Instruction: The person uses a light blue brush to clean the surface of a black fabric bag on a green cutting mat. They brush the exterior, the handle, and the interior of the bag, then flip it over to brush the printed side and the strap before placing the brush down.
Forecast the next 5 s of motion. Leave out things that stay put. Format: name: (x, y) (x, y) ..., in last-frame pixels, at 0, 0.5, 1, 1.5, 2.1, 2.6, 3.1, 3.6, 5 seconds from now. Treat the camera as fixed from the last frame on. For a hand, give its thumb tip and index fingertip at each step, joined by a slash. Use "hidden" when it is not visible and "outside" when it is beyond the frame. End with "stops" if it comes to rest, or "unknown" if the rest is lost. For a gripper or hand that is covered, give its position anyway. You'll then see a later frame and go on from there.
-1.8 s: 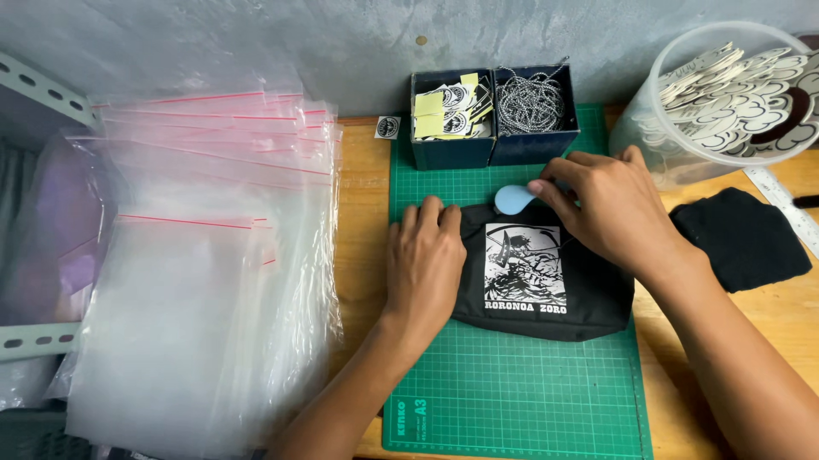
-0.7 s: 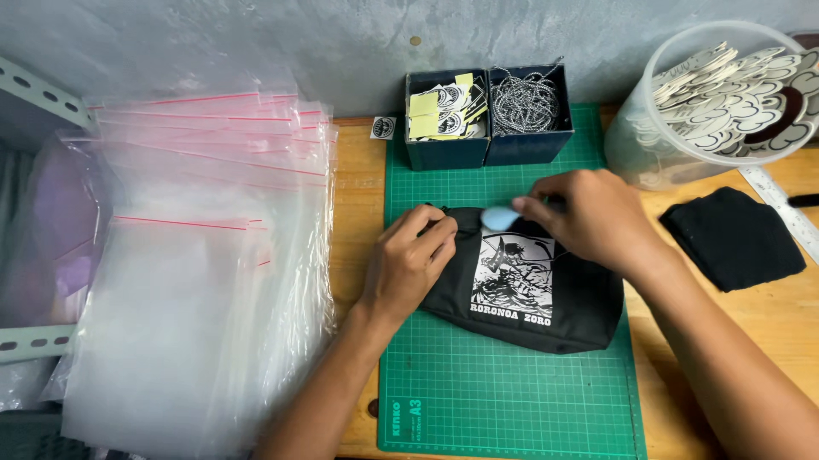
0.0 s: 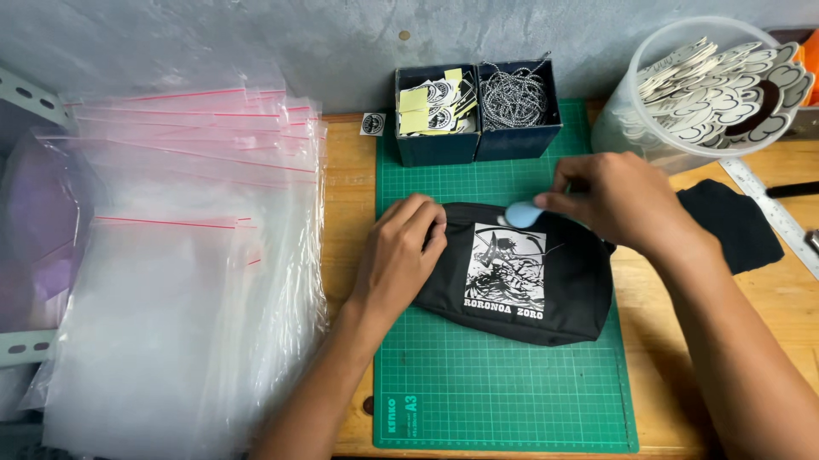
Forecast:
black printed fabric pouch: (512, 272) (511, 274) (507, 271) (506, 265) (506, 261) (506, 261) (505, 258) (502, 262) (489, 261)
light blue brush: (549, 207) (571, 215) (510, 220) (528, 205) (536, 255) (478, 287) (498, 215) (520, 224) (541, 199)
left hand: (436, 224)/(440, 229) (443, 224)/(440, 222) (433, 238)/(433, 230) (423, 233)/(431, 227) (419, 253)/(426, 234) (414, 261)/(427, 228) (408, 261)/(425, 211) (431, 248)/(426, 242) (409, 235)/(412, 230)
right hand: (537, 203)/(568, 208) (564, 207)/(589, 209) (503, 221)/(510, 217) (528, 212)/(531, 209) (551, 245)/(538, 250) (478, 290)/(472, 287) (506, 224)/(494, 224) (527, 229)/(517, 227) (550, 205)/(538, 192)

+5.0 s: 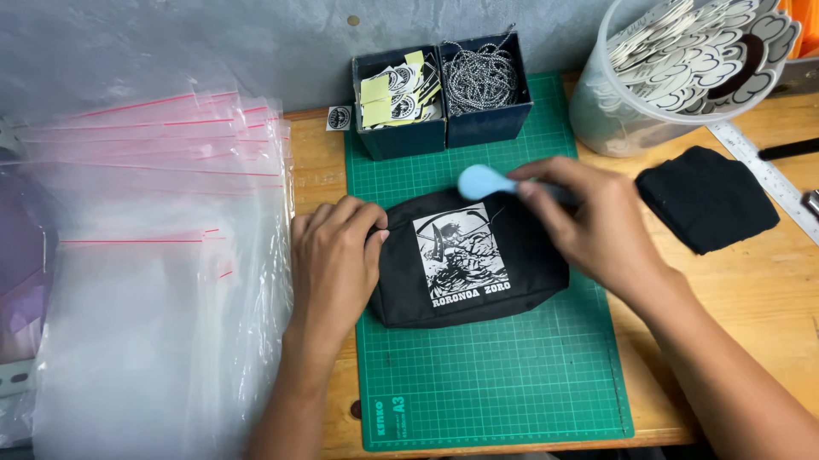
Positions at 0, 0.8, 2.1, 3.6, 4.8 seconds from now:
black printed fabric pouch: (467, 256) (441, 263) (441, 271) stops
light blue brush: (514, 187) (499, 196) (506, 210) (444, 214) (511, 202)
left hand: (382, 235)/(384, 230) (445, 236)/(452, 223) (455, 231)/(452, 250) (456, 272)/(458, 247) (464, 274)/(463, 238)
right hand: (525, 192)/(511, 180) (500, 206)/(500, 198) (505, 208)/(515, 211) (439, 214)/(447, 213) (510, 188)/(531, 195)

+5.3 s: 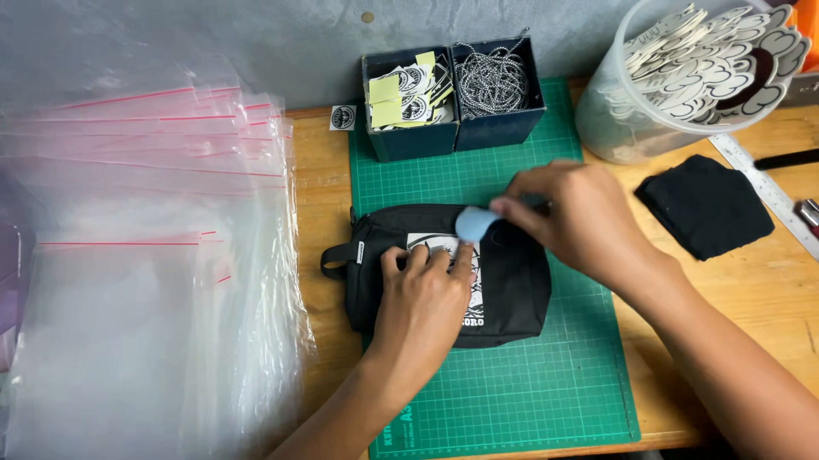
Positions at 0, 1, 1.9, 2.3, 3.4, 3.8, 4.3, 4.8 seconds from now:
light blue brush: (502, 212) (590, 151) (535, 189) (520, 192) (450, 217) (486, 189) (480, 194) (560, 201)
left hand: (468, 275)/(469, 245) (469, 278)/(469, 237) (468, 277)/(467, 241) (432, 242)/(440, 230) (463, 286)/(442, 239) stops
right hand: (498, 204)/(507, 203) (589, 144)/(600, 153) (540, 187)/(538, 184) (525, 197)/(528, 192) (450, 220)/(450, 213) (480, 191)/(488, 188) (472, 201)/(480, 193) (557, 200)/(574, 195)

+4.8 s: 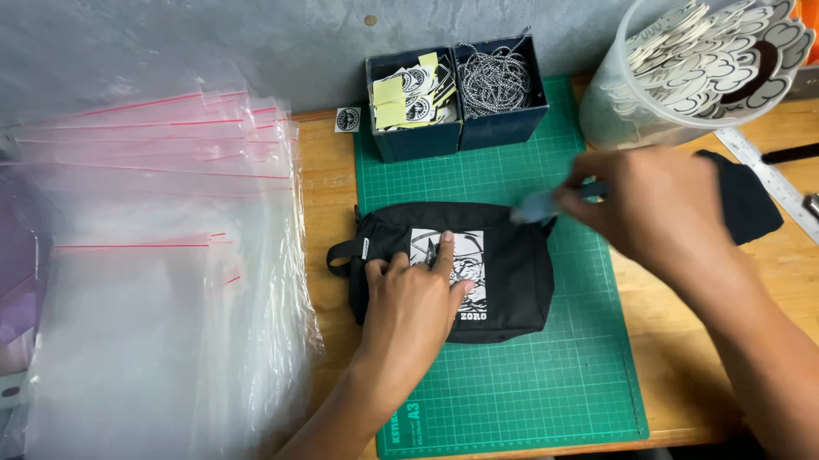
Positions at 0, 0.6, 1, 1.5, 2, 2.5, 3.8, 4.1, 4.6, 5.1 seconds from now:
black printed fabric pouch: (452, 271) (454, 269) (444, 267) (448, 263) (444, 262) (448, 260) (441, 248) (474, 275) (463, 250) (459, 249)
light blue brush: (566, 198) (552, 216) (552, 197) (557, 204) (538, 304) (597, 236) (568, 182) (581, 175) (574, 185) (547, 319)
left hand: (472, 286)/(449, 236) (449, 253)/(448, 228) (398, 217)/(407, 205) (405, 224)/(402, 208) (436, 252)/(407, 210) (477, 274)/(471, 269) (409, 267)/(416, 272) (337, 245)/(364, 236) (411, 199)/(386, 183) (386, 199)/(383, 180)
right hand: (563, 197)/(579, 191) (552, 221)/(551, 219) (549, 199)/(554, 195) (565, 207)/(559, 199) (547, 312)/(528, 304) (607, 239)/(597, 233) (572, 187)/(572, 169) (595, 178)/(596, 178) (582, 190)/(580, 186) (546, 316)/(538, 319)

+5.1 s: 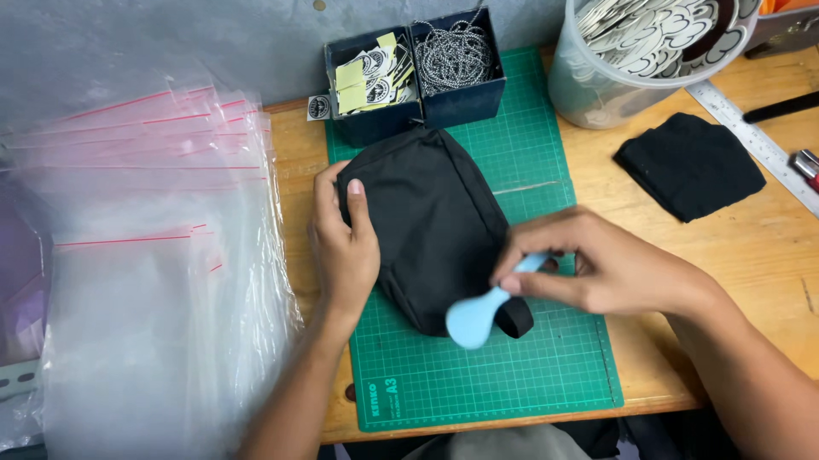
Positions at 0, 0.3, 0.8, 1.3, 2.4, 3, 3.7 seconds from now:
black printed fabric pouch: (427, 230) (432, 221) (283, 226) (426, 255) (457, 238) (464, 259) (460, 266)
light blue brush: (500, 293) (527, 202) (558, 143) (550, 142) (538, 146) stops
left hand: (350, 184)/(349, 166) (345, 183)/(343, 165) (324, 303)/(277, 312) (490, 261)/(472, 266) (292, 195)/(322, 163) (363, 210)/(346, 198) (389, 248)/(370, 226)
right hand: (503, 290)/(498, 294) (537, 190)/(535, 199) (574, 160)/(559, 132) (562, 165)/(565, 146) (515, 180)/(507, 181) (494, 197)/(489, 190) (416, 204)/(412, 194)

